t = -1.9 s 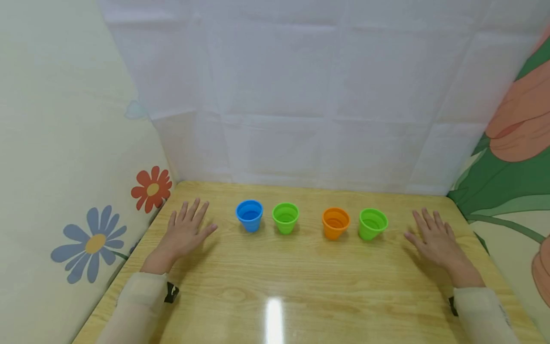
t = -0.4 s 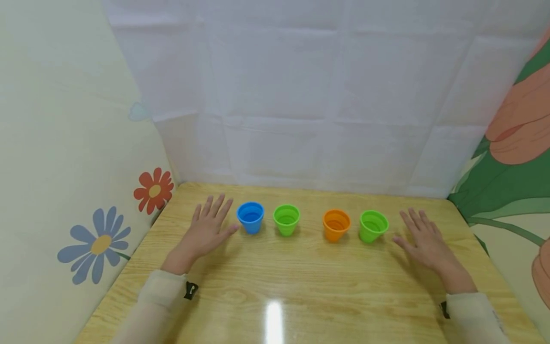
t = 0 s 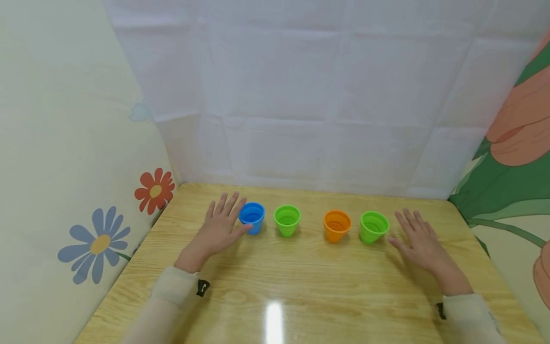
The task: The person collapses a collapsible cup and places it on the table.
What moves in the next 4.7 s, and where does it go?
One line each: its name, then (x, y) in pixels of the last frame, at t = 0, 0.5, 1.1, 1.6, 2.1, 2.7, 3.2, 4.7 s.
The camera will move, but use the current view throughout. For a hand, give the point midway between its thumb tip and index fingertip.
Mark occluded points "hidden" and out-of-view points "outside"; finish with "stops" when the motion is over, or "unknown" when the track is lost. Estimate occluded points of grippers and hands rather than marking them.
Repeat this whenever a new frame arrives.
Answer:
left hand: (232, 211) (250, 210) (274, 211) (293, 214) (311, 218) (327, 222) (338, 225) (351, 234)
right hand: (374, 223) (367, 223) (362, 224) stops

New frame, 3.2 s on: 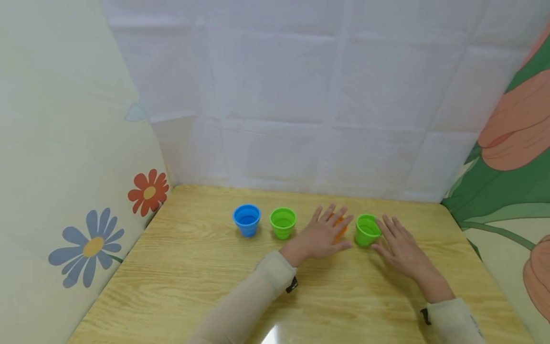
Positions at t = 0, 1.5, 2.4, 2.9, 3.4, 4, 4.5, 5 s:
green collapsible cup: (368, 230) (368, 231) (355, 251) (335, 258) (325, 256) (312, 257) (310, 258) (306, 255)
left hand: (333, 228) (346, 236) (330, 239) (310, 247) (301, 244) (288, 244) (285, 245) (281, 243)
right hand: (356, 231) (357, 233) (343, 239) (323, 246) (313, 244) (305, 245) (302, 247) (297, 245)

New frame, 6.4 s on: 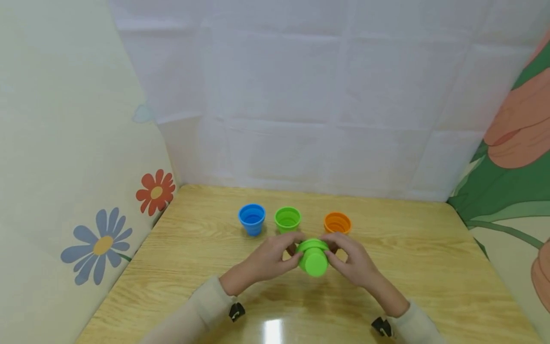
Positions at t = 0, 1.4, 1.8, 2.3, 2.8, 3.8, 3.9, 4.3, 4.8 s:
left hand: (288, 248) (290, 245) (292, 246) (292, 244) (292, 242) (292, 237) (292, 238) (291, 242) (288, 236)

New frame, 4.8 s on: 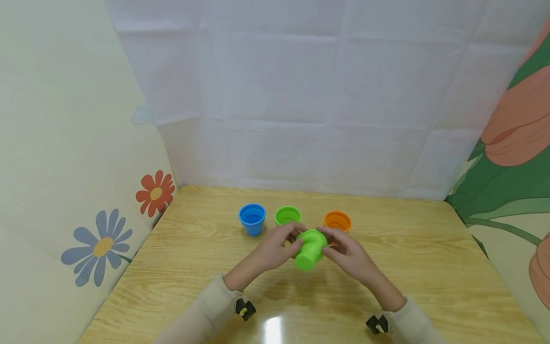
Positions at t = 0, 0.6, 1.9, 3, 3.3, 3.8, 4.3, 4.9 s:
left hand: (288, 235) (291, 240) (288, 244) (289, 238) (288, 237) (289, 239) (290, 243) (290, 246)

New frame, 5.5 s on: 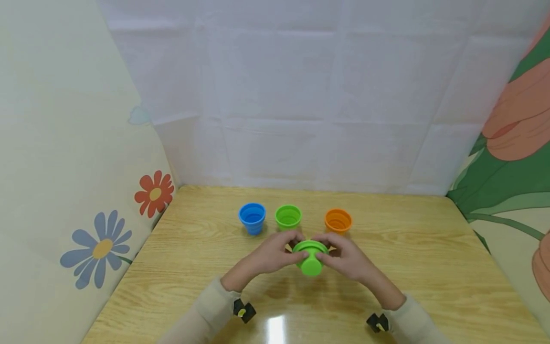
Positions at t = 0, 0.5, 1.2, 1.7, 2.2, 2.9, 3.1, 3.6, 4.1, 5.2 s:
green collapsible cup: (311, 256) (312, 255) (313, 253) (312, 251) (312, 250) (312, 251) (312, 252) (312, 248) (314, 253) (311, 245)
right hand: (295, 246) (296, 245) (300, 240) (299, 240) (300, 238) (299, 238) (299, 239) (301, 238) stops

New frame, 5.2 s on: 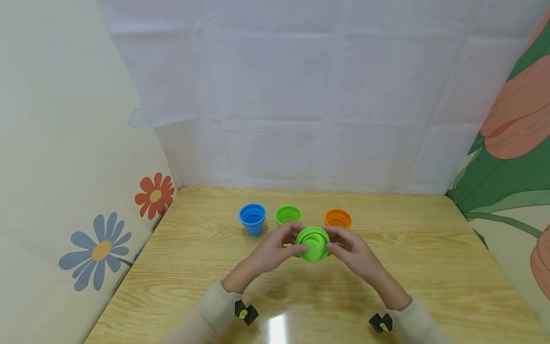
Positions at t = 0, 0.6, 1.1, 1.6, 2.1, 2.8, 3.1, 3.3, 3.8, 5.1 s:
green collapsible cup: (313, 245) (313, 247) (310, 243) (314, 245) (315, 246) (312, 248) (313, 249) (313, 249) (312, 246) (313, 260)
right hand: (305, 236) (303, 234) (302, 237) (303, 237) (302, 237) (300, 237) (300, 237) (300, 237) (301, 233) (300, 246)

